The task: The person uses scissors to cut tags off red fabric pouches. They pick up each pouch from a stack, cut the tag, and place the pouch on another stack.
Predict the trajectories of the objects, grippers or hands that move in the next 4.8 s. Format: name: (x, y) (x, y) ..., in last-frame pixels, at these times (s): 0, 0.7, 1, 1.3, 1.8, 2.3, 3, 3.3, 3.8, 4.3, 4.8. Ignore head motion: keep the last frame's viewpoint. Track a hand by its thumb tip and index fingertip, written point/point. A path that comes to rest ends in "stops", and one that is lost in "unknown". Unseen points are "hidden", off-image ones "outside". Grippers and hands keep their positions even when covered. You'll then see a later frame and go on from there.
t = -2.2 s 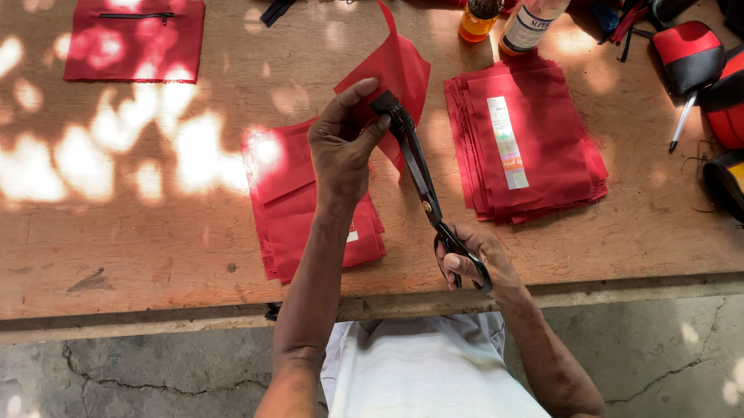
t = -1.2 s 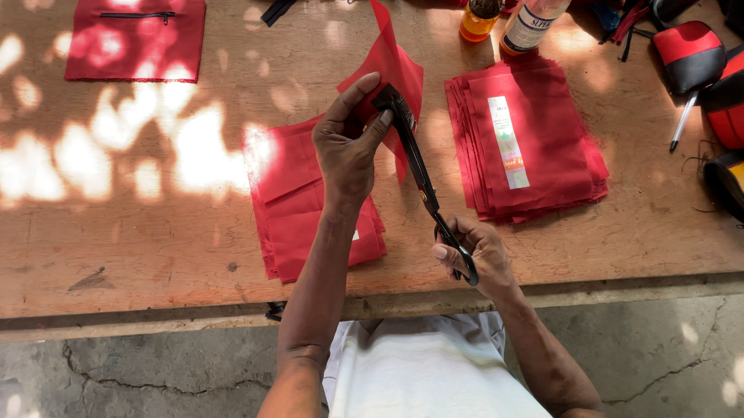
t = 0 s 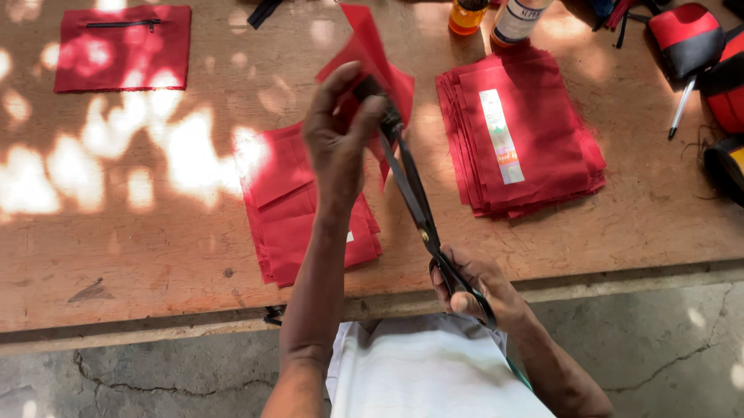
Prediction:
large black scissors: (429, 235) (446, 210) (448, 198) (455, 197) (425, 204) (418, 200) stops
red fabric pouch with black tag: (374, 91) (545, 124) (543, 127) (533, 133) stops
left hand: (381, 101)/(362, 64) (514, 106)/(513, 56) (501, 111)/(509, 61) (424, 103)/(428, 87) (323, 151)/(323, 134) (334, 142)/(338, 123) (327, 138)/(328, 132) (321, 142)/(320, 136) (320, 143)/(320, 135) (324, 156)/(326, 143) (325, 155)/(330, 144)
right hand: (460, 306)/(440, 281) (475, 285)/(455, 261) (474, 273)/(454, 252) (475, 263)/(466, 246) (431, 252)/(446, 245) (421, 242)/(442, 241) (416, 241)/(437, 238) stops

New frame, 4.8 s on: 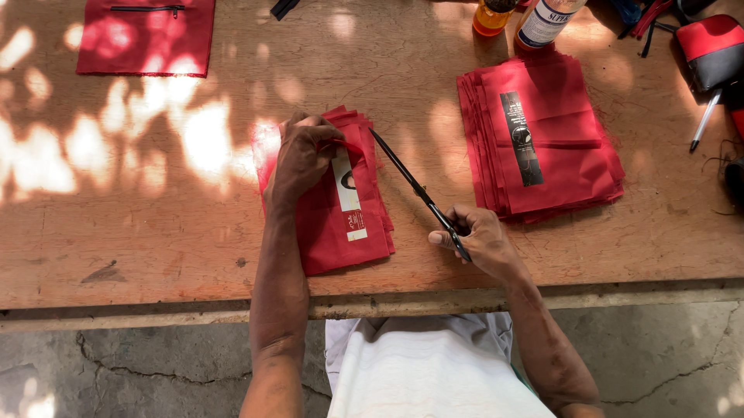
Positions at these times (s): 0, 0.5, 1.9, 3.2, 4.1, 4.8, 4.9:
large black scissors: (425, 197) (412, 189) (410, 191) (428, 182) (428, 208) stops
red fabric pouch with white and red tag: (328, 195) (326, 195) (323, 201) (333, 156) (334, 172) (327, 166) (330, 166)
left hand: (339, 150)/(344, 139) (342, 149)/(344, 137) (334, 163)/(332, 148) (327, 148)/(323, 122) (341, 145)/(344, 121) stops
right hand: (430, 237)/(447, 236) (413, 222)/(441, 223) (409, 229)/(442, 229) (433, 213)/(443, 217) (459, 266)/(466, 248) (464, 264)/(470, 243) (464, 263)/(472, 243)

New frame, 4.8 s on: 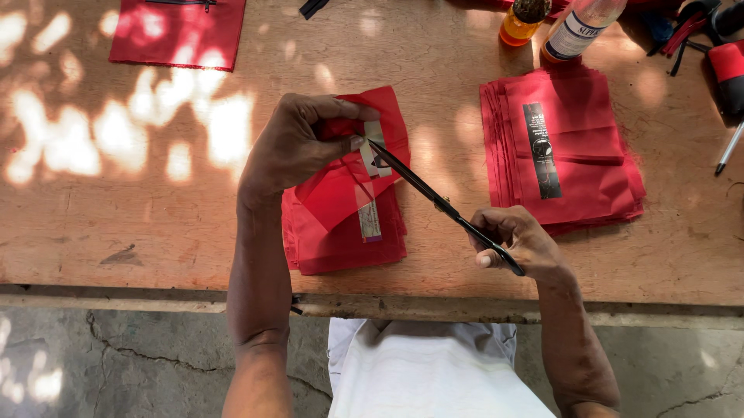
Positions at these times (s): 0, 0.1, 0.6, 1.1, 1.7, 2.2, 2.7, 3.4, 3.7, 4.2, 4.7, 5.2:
large black scissors: (442, 204) (442, 204) (442, 203) (442, 203) (437, 220) (420, 217) (414, 216) (410, 202) stops
red fabric pouch with white and red tag: (355, 157) (355, 157) (354, 157) (354, 158) (347, 139) (352, 137) (350, 129) (361, 123) stops
left hand: (362, 142)/(369, 115) (363, 143)/(371, 116) (362, 148)/(378, 121) (361, 148)/(378, 122) (347, 134)/(352, 104) (360, 133)/(356, 100) (361, 129)/(355, 95) (367, 122)/(355, 84) stops
right hand: (476, 267)/(482, 246) (476, 266)/(484, 247) (476, 262)/(486, 245) (475, 261)/(488, 246) (473, 288)/(466, 266) (454, 282)/(438, 262) (448, 277)/(433, 261) (422, 263)/(427, 249) (419, 264)/(427, 251) (419, 264)/(426, 250) (415, 263)/(421, 250) (413, 261)/(426, 252)

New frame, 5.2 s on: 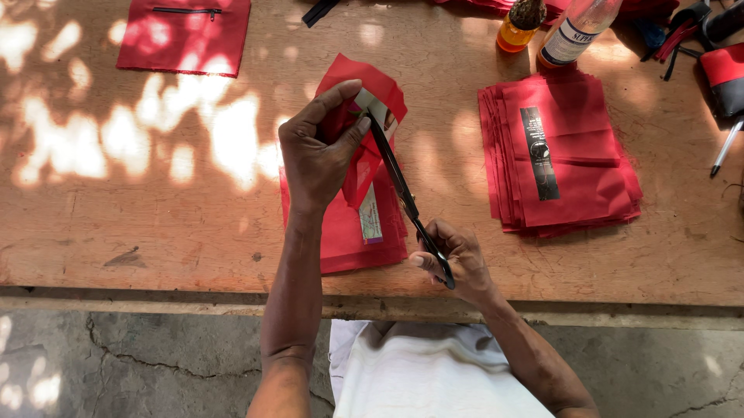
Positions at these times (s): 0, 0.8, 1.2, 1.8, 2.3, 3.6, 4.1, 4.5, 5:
large black scissors: (409, 207) (474, 128) (492, 112) (434, 205) (431, 206) (411, 212) (400, 207) stops
red fabric pouch with white and red tag: (363, 125) (412, 210) (414, 196) (371, 132) (373, 136) (356, 108) (362, 120) (367, 118) (369, 116)
left hand: (367, 122)/(354, 84) (375, 186)/(353, 113) (392, 160)/(384, 138) (357, 125)/(353, 99) (361, 132)/(357, 105) (351, 124)/(334, 90) (351, 124)/(334, 95) (358, 122)/(342, 94) (360, 120)/(345, 91)
right hand: (414, 260)/(427, 252) (451, 221)/(447, 164) (456, 192)/(476, 174) (450, 262)/(457, 254) (448, 262)/(459, 251) (438, 274)/(428, 264) (420, 261)/(419, 259) (409, 259)/(421, 257) (406, 259)/(423, 255)

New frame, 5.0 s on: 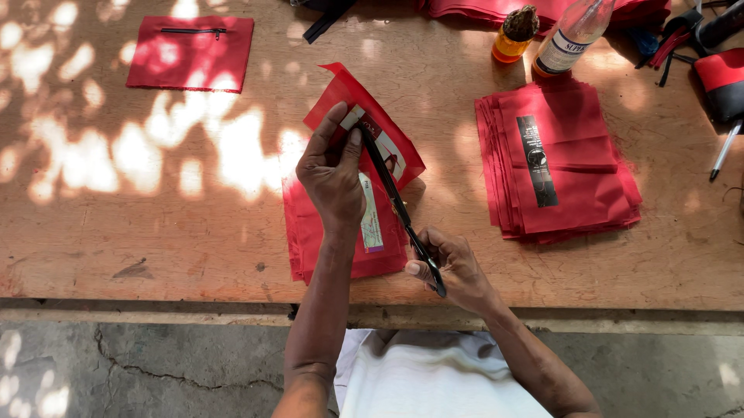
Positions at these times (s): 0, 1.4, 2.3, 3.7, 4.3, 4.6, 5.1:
large black scissors: (401, 211) (398, 216) (387, 198) (422, 181) (427, 174) (424, 183) (424, 199)
red fabric pouch with white and red tag: (367, 128) (368, 128) (663, 130) (567, 150) stops
red fabric pouch with pale green tag: (350, 214) (350, 214) (350, 214) (355, 205) (355, 199) stops
left hand: (358, 132)/(344, 105) (357, 133)/(343, 107) (585, 131)/(593, 73) (351, 154)/(351, 148) (353, 156)/(349, 154) (355, 154)/(357, 150) (345, 163)/(344, 147)
right hand: (406, 267)/(423, 263) (401, 265)/(412, 263) (417, 242)/(418, 234) (422, 211)/(438, 212) (436, 213)/(450, 216) (432, 216)/(446, 218) (424, 222)/(442, 223)

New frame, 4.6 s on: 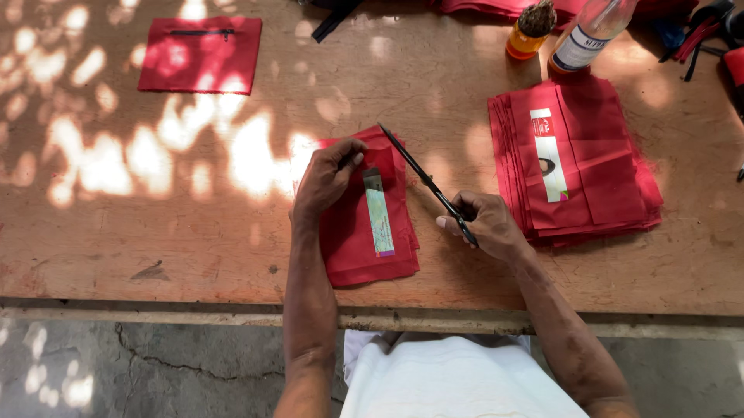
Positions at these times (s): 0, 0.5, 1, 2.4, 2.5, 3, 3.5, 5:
large black scissors: (431, 187) (432, 204) (423, 192) (447, 210) (448, 210) (447, 207) (448, 205) (424, 218)
red fabric pouch with pale green tag: (360, 209) (362, 206) (361, 209) (362, 166) (363, 164) (357, 170) (355, 172) (364, 151)
left hand: (361, 157)/(364, 153) (352, 167)/(351, 151) (347, 195)/(340, 181) (364, 147)/(370, 123) (366, 146)/(370, 123) (363, 155)/(373, 130) (360, 156)/(374, 133) (366, 138)/(347, 105)
right hand: (439, 221)/(453, 223) (431, 227)/(449, 228) (431, 225)/(452, 221) (472, 272)/(483, 255) (472, 271)/(482, 254) (474, 264)/(484, 249) (476, 262)/(487, 247) (444, 270)/(444, 260)

